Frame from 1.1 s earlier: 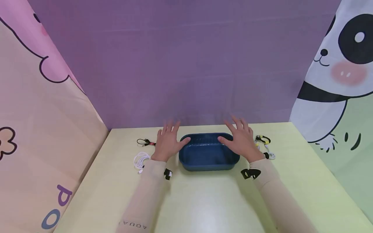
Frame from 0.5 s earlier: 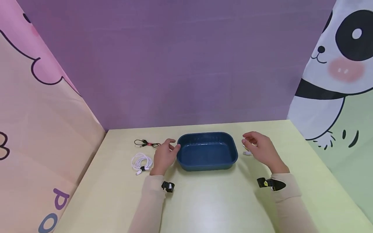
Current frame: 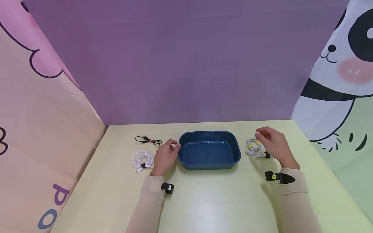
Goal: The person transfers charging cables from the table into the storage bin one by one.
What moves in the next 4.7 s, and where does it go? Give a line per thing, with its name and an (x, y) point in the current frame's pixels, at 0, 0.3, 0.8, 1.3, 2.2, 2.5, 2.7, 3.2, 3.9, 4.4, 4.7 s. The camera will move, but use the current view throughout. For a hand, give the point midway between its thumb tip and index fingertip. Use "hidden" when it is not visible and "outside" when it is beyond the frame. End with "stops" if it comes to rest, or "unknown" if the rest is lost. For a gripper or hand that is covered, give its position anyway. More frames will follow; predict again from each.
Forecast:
right hand: (249, 132) (255, 135) (264, 137) (261, 141) (259, 149) (258, 150) (258, 150) (258, 150) (258, 154) stops

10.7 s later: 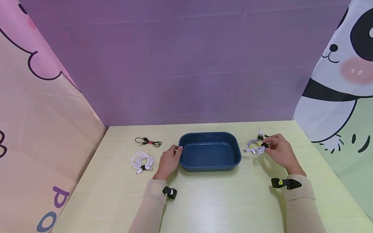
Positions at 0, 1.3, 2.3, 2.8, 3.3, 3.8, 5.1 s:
white cable with black strap: (263, 146) (263, 144) (262, 143) (261, 143) (259, 143) (257, 143) (252, 143)
right hand: (257, 145) (258, 143) (256, 142) (255, 141) (253, 141) (251, 141) (245, 142)

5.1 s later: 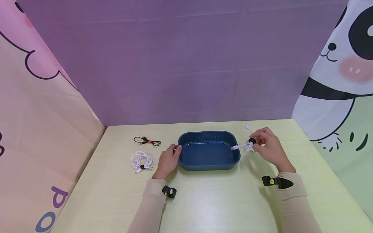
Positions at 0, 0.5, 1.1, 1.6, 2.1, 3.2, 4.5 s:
white cable with black strap: (251, 142) (248, 143) (245, 144) (242, 145) (240, 145) (234, 146) (225, 148)
right hand: (245, 141) (242, 141) (239, 142) (236, 142) (235, 143) (228, 143) (219, 144)

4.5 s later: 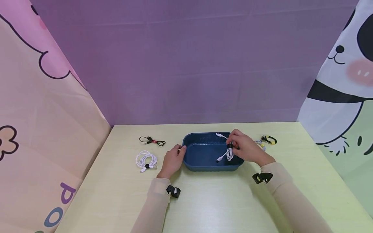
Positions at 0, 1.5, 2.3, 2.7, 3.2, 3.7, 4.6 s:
white cable with black strap: (230, 150) (230, 156) (230, 157) (228, 157) (229, 158) (230, 157) (233, 154)

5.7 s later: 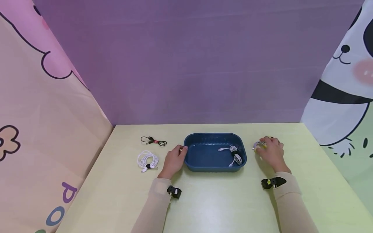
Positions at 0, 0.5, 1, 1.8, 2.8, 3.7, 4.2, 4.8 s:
right hand: (252, 143) (251, 147) (251, 152) (251, 152) (251, 153) (250, 150) (249, 147) (249, 146)

